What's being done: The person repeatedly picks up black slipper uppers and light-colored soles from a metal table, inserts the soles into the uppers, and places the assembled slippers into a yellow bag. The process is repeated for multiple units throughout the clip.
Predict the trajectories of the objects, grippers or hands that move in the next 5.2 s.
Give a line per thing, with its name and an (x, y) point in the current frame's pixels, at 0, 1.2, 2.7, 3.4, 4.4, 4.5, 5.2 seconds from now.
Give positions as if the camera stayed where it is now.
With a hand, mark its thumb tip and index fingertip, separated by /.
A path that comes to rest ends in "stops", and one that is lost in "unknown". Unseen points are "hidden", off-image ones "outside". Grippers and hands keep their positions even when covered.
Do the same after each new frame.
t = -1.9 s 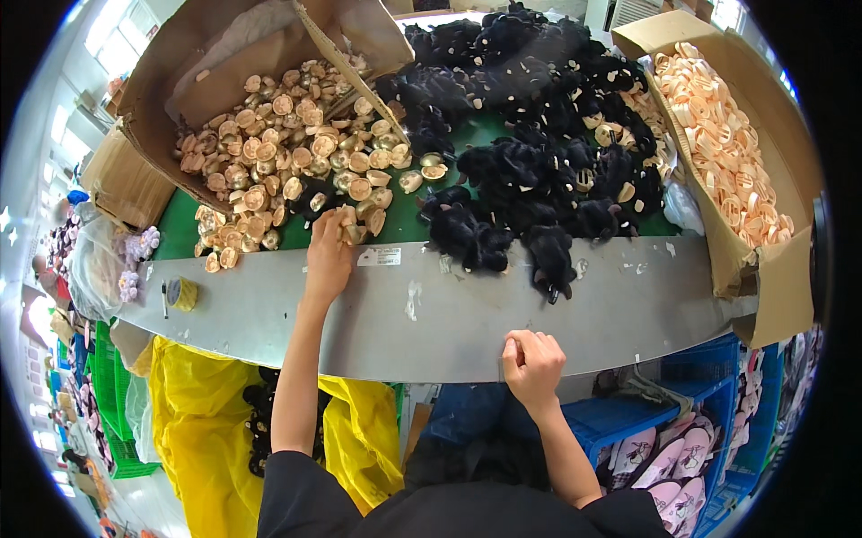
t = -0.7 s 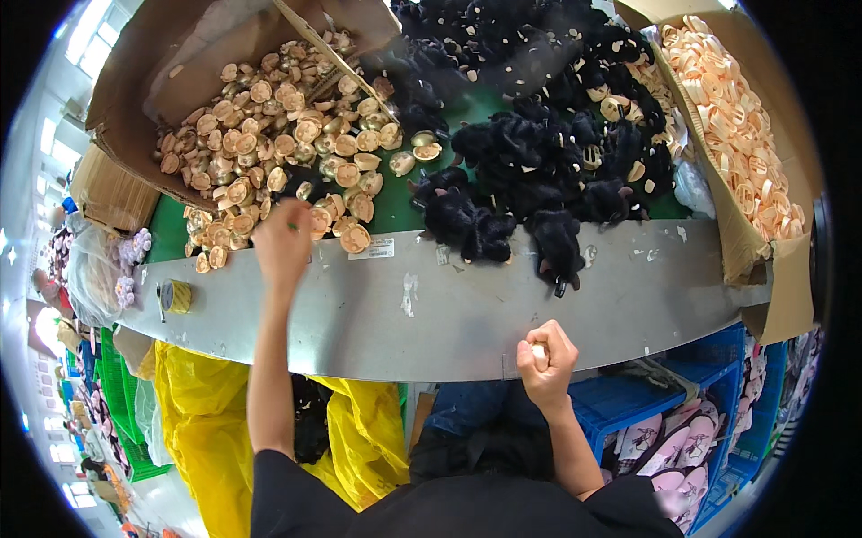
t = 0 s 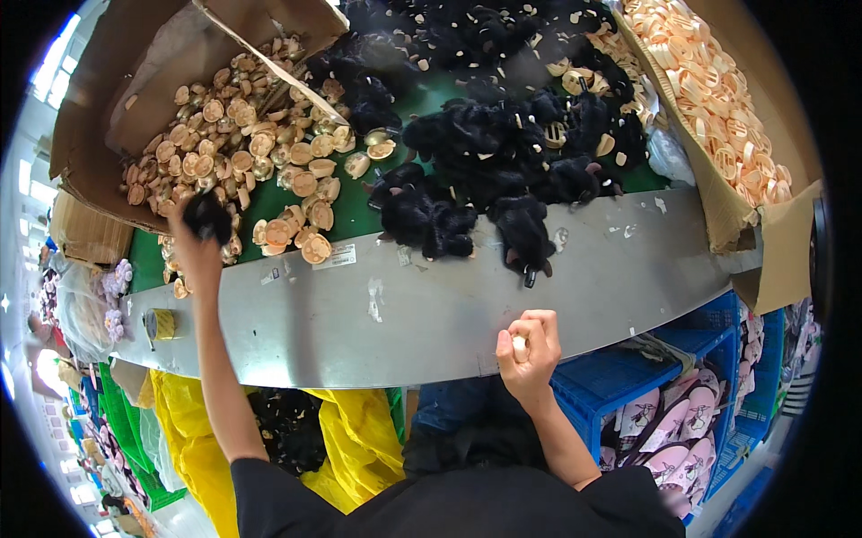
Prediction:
black plush toy with horns: (207, 218) (426, 274) (454, 388) (446, 401) (447, 392) (449, 394) (464, 395)
left hand: (204, 230)/(186, 196) (421, 284)/(407, 286) (403, 364)/(436, 351) (418, 399)/(428, 366) (446, 398)/(437, 392) (447, 410)/(441, 388) (458, 404)/(460, 365)
right hand: (505, 332)/(513, 331) (517, 350)/(512, 336) (466, 374)/(462, 369) (453, 391)/(462, 382) (460, 366)/(471, 360) (454, 370)/(466, 365) (489, 373)/(496, 374)

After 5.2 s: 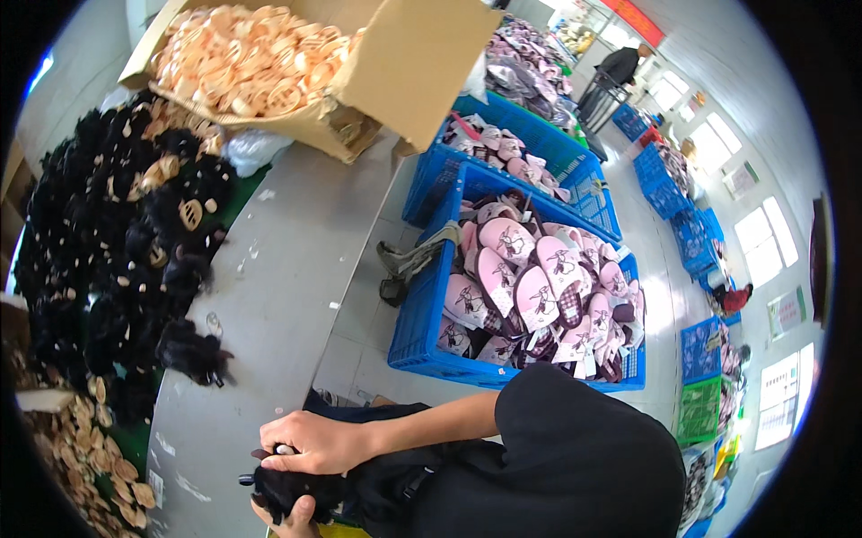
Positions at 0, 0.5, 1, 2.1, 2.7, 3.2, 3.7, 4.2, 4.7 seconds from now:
black plush toy with horns: (287, 490) (251, 483) (250, 482) (260, 492) (253, 491) (259, 489) (263, 496) (271, 497) (283, 489)
gold domed plastic shell: hidden (278, 433) (286, 458) (270, 462) (251, 477) (275, 467) (259, 457) (257, 458) (247, 451)
left hand: (304, 493)/(275, 468) (243, 471)/(227, 461) (249, 469)/(222, 455) (262, 494)/(244, 485) (255, 498)/(252, 484) (251, 502)/(249, 476) (251, 509)/(232, 476) (241, 513)/(238, 477) (273, 515)/(270, 472)
right hand: (266, 467)/(281, 456) (277, 441)/(254, 421) (281, 470)/(257, 449) (260, 479)/(249, 457) (268, 509)/(229, 465) (269, 500)/(252, 464) (258, 497)/(254, 464) (245, 483)/(265, 467) (235, 475)/(251, 459)

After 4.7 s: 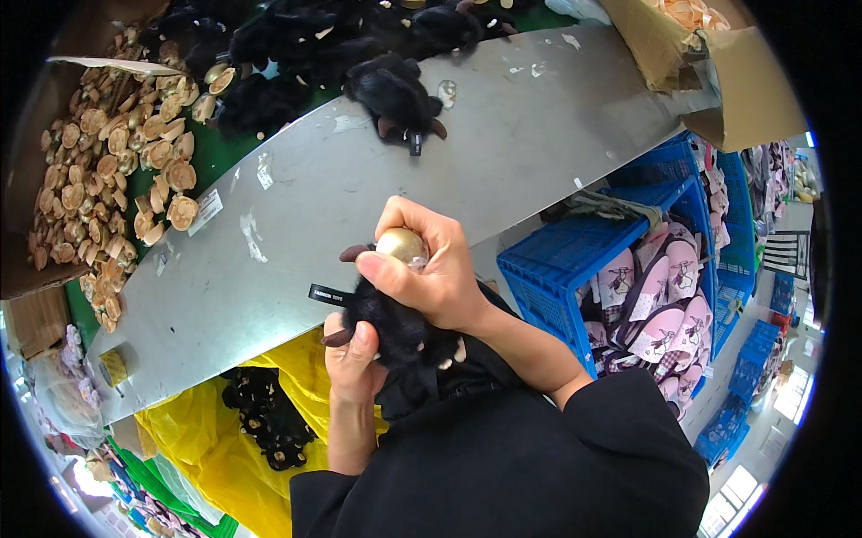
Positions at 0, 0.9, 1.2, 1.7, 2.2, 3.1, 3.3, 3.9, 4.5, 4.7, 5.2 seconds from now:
black plush toy with horns: (393, 317) (381, 301) (378, 299) (364, 303) (357, 302) (343, 282) (345, 268) (361, 260) (391, 209) (393, 205) (416, 269)
gold domed plastic shell: (401, 249) (409, 241) (403, 238) (405, 280) (397, 290) (378, 263) (384, 251) (401, 242) (423, 205) (429, 194) (459, 262)
left hand: (348, 337)/(379, 282) (413, 339)/(372, 281) (394, 329)/(373, 279) (333, 283)/(359, 275) (347, 282)/(361, 288) (337, 272)/(348, 267) (342, 265)/(349, 261) (363, 250)/(366, 247) (411, 209)/(394, 208) (417, 218)/(397, 211) (441, 281)/(417, 269)
right hand: (360, 267)/(390, 260) (385, 247)/(394, 256) (378, 246)/(390, 255) (378, 328)/(387, 267) (358, 328)/(386, 271) (343, 278)/(357, 231) (342, 264)/(360, 215) (360, 238)/(376, 202) (406, 176)/(410, 165) (432, 161)/(415, 165) (456, 196)/(409, 230)

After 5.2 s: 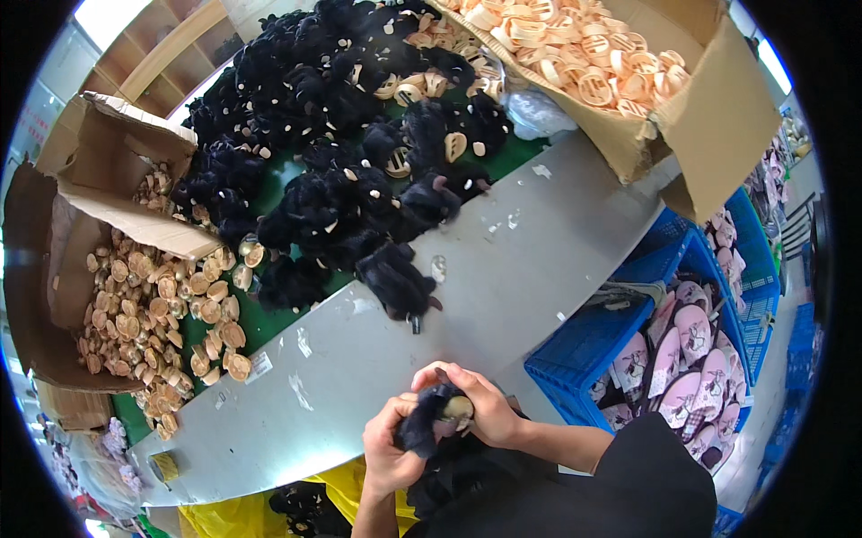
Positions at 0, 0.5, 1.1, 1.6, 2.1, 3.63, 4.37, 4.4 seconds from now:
black plush toy with horns: (426, 420) (453, 472) (479, 494) (505, 497) (449, 476) (450, 450) (376, 435) (375, 435)
gold domed plastic shell: (458, 410) (492, 467) hidden hidden hidden hidden hidden hidden
peach slotted plastic cap: (455, 145) (455, 145) (455, 145) (455, 145) (455, 145) (455, 145) (441, 157) (431, 175)
left hand: (446, 425)/(426, 420) (452, 479)/(456, 466) (486, 496)/(470, 479) (529, 497)/(494, 480) (453, 490)/(428, 469) (457, 464)/(445, 409) (386, 456)/(344, 427) (385, 455)/(344, 428)
right hand: (450, 363)/(419, 390) (475, 417)/(456, 449) (491, 507)/(509, 481) (539, 481)/(550, 476) (452, 502)/(466, 478) (474, 465)/(467, 461) (434, 179)/(440, 150) (424, 199)/(430, 166)

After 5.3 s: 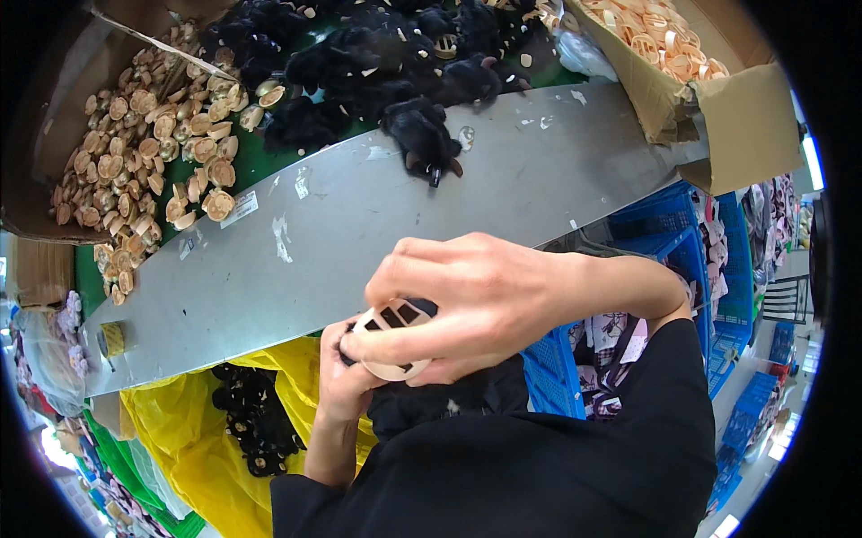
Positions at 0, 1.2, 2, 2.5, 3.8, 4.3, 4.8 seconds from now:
black plush toy with horns: (361, 347) (390, 375) (383, 357) (337, 354) (362, 307) (364, 279) (356, 291)
peach slotted plastic cap: (395, 336) (413, 357) (482, 288) (377, 316) (384, 311) (384, 293) hidden
left hand: (389, 366)/(395, 318) (372, 363)/(388, 343) (396, 370)/(362, 339) (382, 336)/(349, 320) (355, 310)/(350, 295) (350, 301)/(353, 295) (370, 309)/(358, 315)
right hand: (415, 346)/(361, 341) (425, 360)/(388, 330) (464, 349)/(470, 231) (360, 363)/(360, 280) (358, 337)/(378, 285) (359, 295)/(404, 290) (368, 274)/(358, 267)

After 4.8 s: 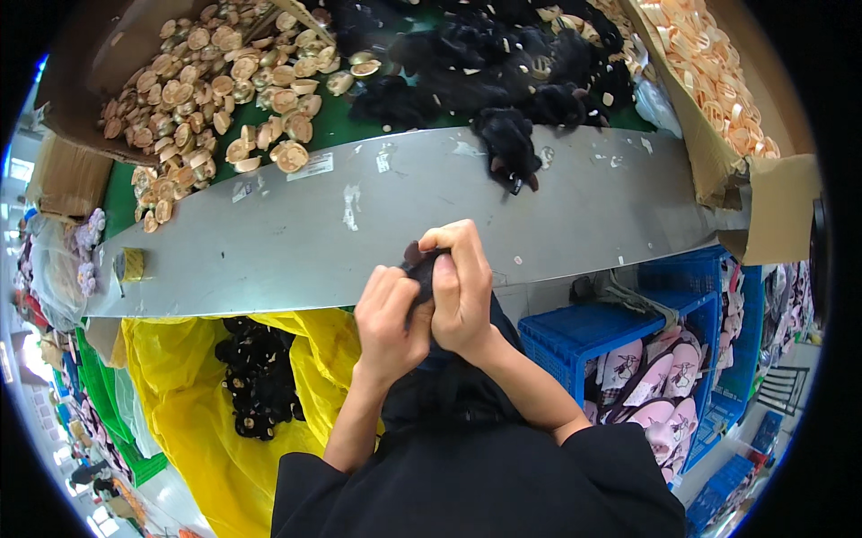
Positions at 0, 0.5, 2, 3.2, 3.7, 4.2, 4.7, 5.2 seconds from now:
black plush toy with horns: (423, 273) (384, 283) hidden hidden hidden hidden hidden hidden
gold domed plastic shell: hidden hidden (269, 141) (267, 98) (278, 133) (396, 210) (442, 215) (458, 232)
gold domed plastic shell: hidden hidden hidden hidden (285, 177) (368, 254) (391, 240) (407, 252)
left hand: (428, 294)/(417, 297) (397, 303)/(375, 307) (284, 167)/(280, 134) (278, 101)/(293, 120) (287, 140)/(293, 159) (369, 236)/(384, 243) (405, 230)/(407, 215) (393, 229)/(406, 235)
right hand: (442, 259)/(431, 250) (401, 239)/(401, 245) (508, 238)/(511, 269) (481, 240)/(491, 257) (473, 232)/(480, 241) (389, 220)/(377, 190) (433, 211)/(430, 199) (457, 221)/(446, 213)

